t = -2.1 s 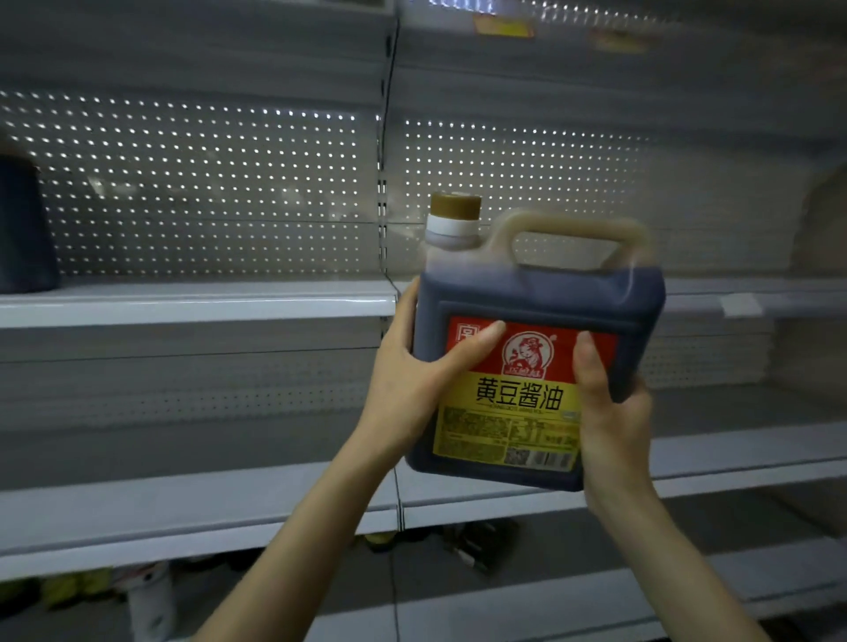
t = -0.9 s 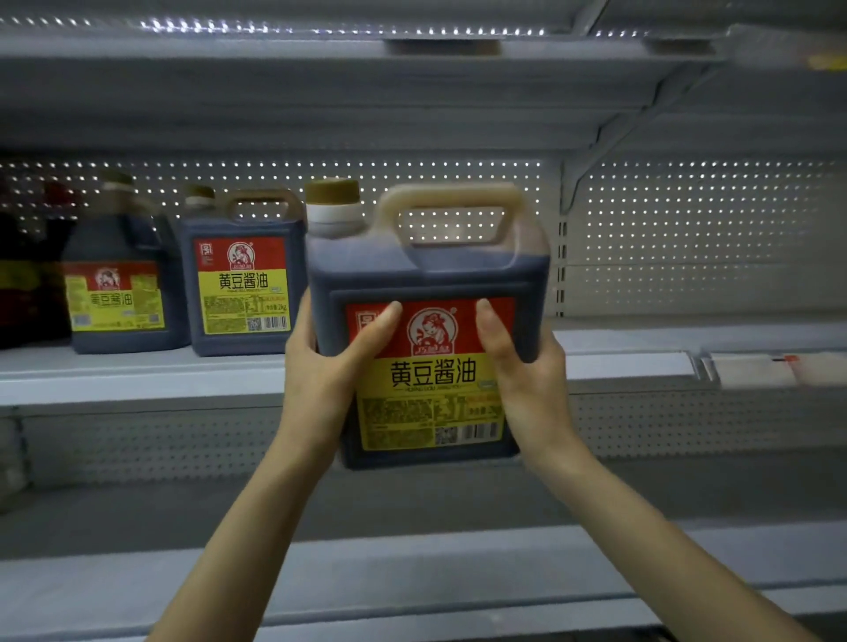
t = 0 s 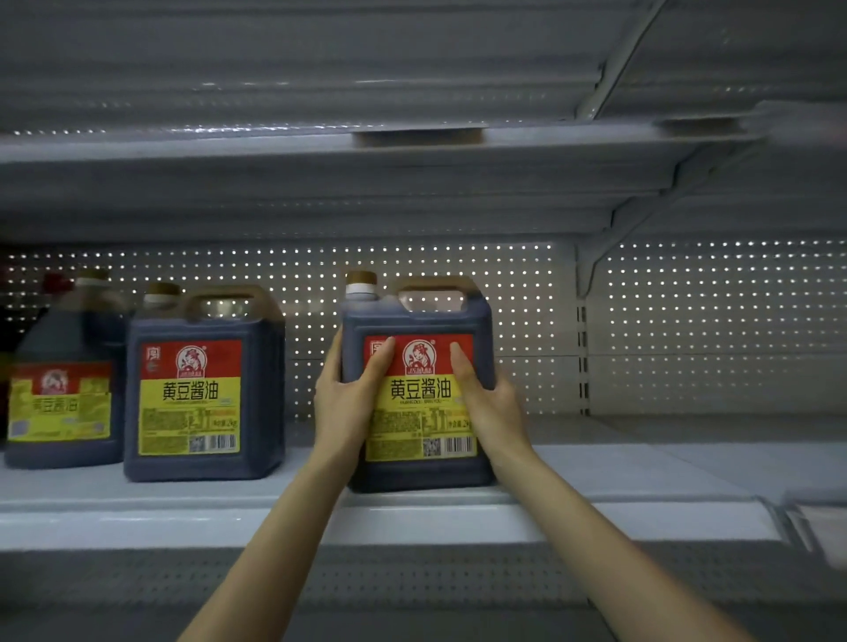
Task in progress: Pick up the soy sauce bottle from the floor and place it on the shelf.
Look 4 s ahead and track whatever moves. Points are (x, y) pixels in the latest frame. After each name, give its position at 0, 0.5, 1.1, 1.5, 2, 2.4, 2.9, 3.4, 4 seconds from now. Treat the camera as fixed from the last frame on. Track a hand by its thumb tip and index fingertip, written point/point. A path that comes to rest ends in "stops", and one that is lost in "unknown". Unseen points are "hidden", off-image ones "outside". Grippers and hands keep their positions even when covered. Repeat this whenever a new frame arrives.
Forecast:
square soy sauce jug with gold cap: (418, 390) (416, 383) (413, 378) (412, 374) (400, 379) (400, 379) (400, 379) hidden hidden
left hand: (402, 340)/(368, 323) (403, 446)/(372, 366) (403, 430)/(372, 392) (394, 421)/(358, 388) (378, 415)/(350, 370) (463, 489)/(434, 423) outside/(679, 505) outside unknown
right hand: (445, 353)/(445, 361) (411, 459)/(498, 344) (415, 432)/(476, 348) (406, 429)/(455, 366) (467, 421)/(500, 374) (604, 512)/(642, 437) outside unknown

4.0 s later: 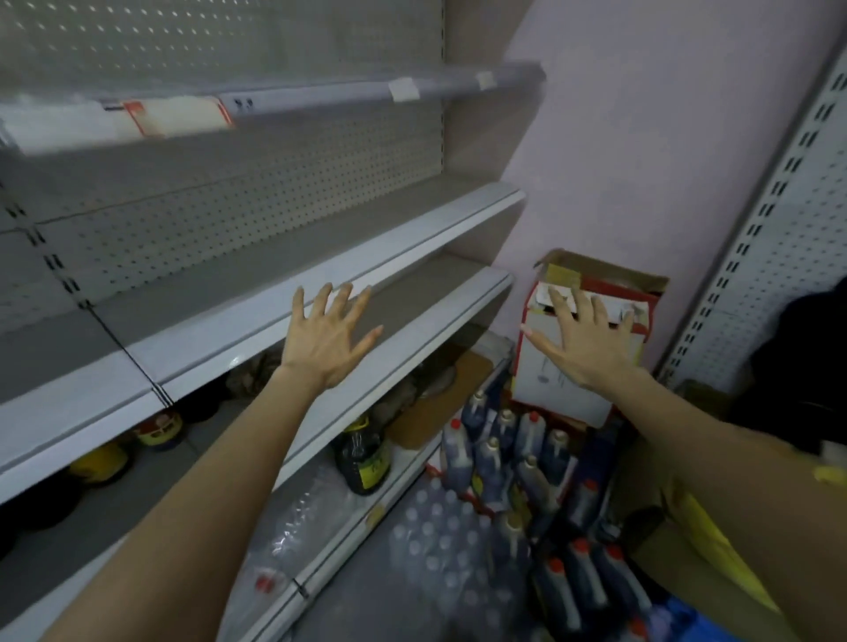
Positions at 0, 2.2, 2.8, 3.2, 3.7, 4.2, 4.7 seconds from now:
tapered soy sauce jug with gold cap: (511, 553) (510, 566) (513, 530) (506, 417) (465, 225) (329, 27) outside
left hand: (379, 326)/(368, 281) (459, 487)/(449, 486) (476, 485)/(466, 459) (491, 418)/(482, 375) (466, 282)/(460, 258) (385, 96)/(387, 96) (325, 39)/(307, 49)
right hand: (527, 327)/(554, 285) (496, 525)/(503, 545) (496, 481)/(506, 490) (483, 379)/(503, 396) (436, 146)/(475, 171) outside outside/(361, 36)

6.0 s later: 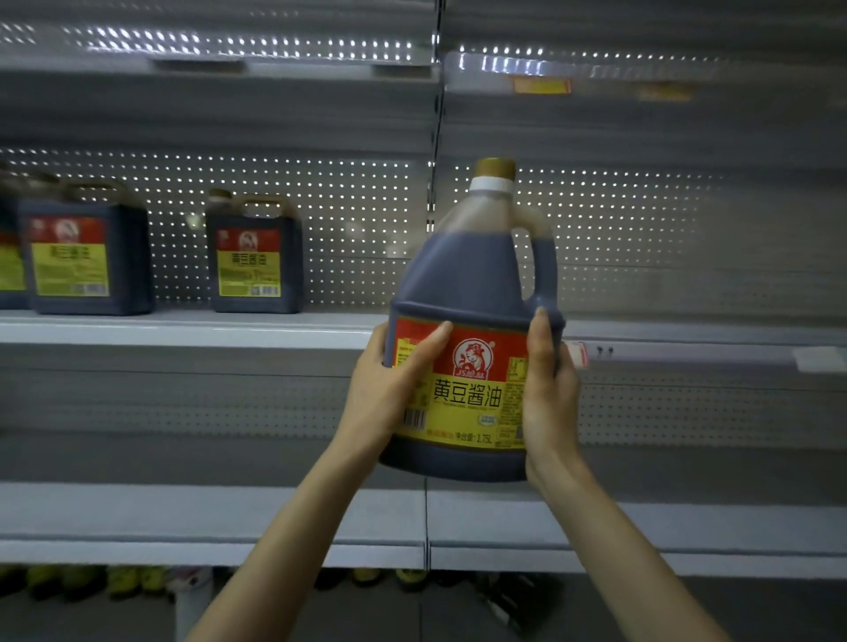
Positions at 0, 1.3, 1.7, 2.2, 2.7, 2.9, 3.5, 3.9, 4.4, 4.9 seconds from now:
tapered soy sauce jug with gold cap: (474, 338) (289, 247) (293, 247) (287, 246) (291, 246) (291, 246) hidden hidden hidden hidden
left hand: (448, 337)/(428, 318) (274, 241)/(283, 246) (275, 241)/(281, 245) (268, 259)/(251, 241) (332, 322)/(325, 282) (392, 353)/(385, 308) (565, 447)/(557, 410) (614, 518)/(609, 488) outside outside
right hand: (531, 323)/(505, 329) (307, 223)/(321, 252) (310, 226)/(325, 256) (317, 251)/(360, 248) (403, 328)/(441, 289) (468, 360)/(505, 318) (675, 456)/(730, 411) (758, 581)/(843, 546) outside outside

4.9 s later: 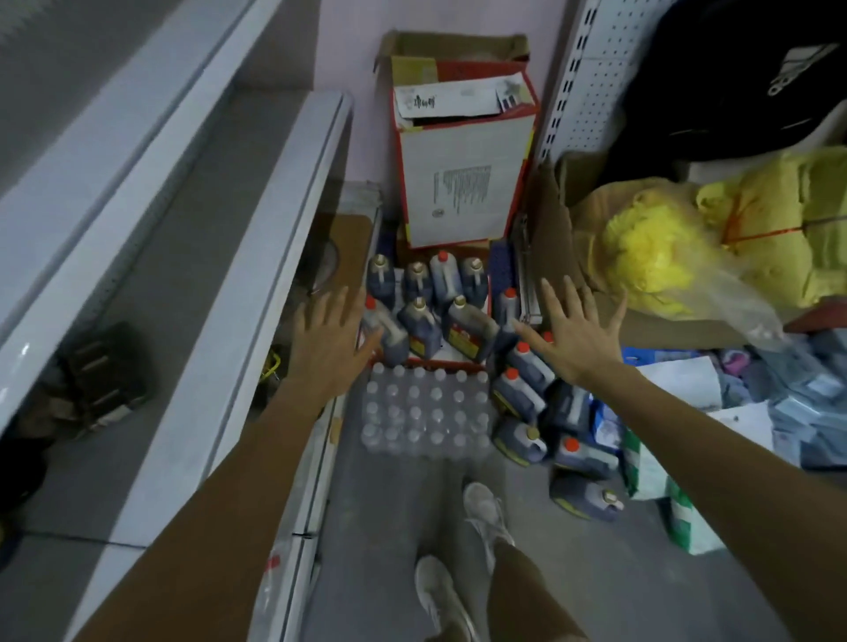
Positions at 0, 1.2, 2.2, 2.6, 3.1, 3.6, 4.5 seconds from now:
square soy sauce jug with gold cap: (471, 331) (471, 331) (466, 332) (468, 319) (442, 325) (418, 328) (386, 230)
left hand: (376, 334)/(352, 317) (382, 300)/(366, 303) (401, 333)/(388, 338) (415, 339)/(398, 332) (433, 344)/(416, 327) (409, 332)/(394, 324) (355, 202)/(359, 208)
right hand: (515, 323)/(545, 276) (469, 317)/(491, 302) (461, 330)/(475, 327) (464, 314)/(478, 312) (437, 302)/(454, 301) (415, 266)/(421, 283) (400, 200)/(403, 214)

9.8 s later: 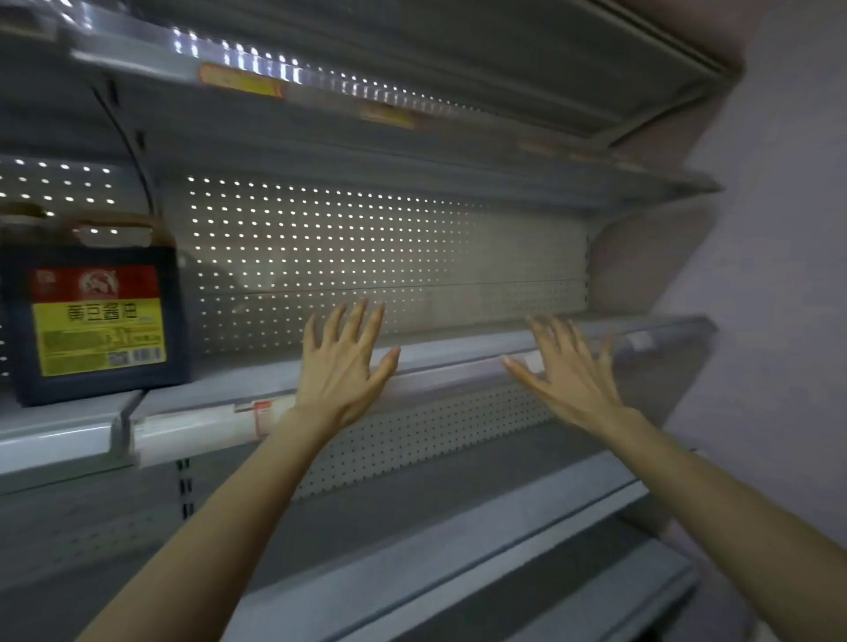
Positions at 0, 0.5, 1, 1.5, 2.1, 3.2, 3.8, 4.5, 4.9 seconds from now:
left hand: (397, 348)/(377, 295) (592, 421)/(575, 369) (666, 581)/(650, 528) outside outside outside outside outside outside
right hand: (511, 360)/(532, 313) (710, 438)/(751, 399) outside outside outside outside outside outside outside

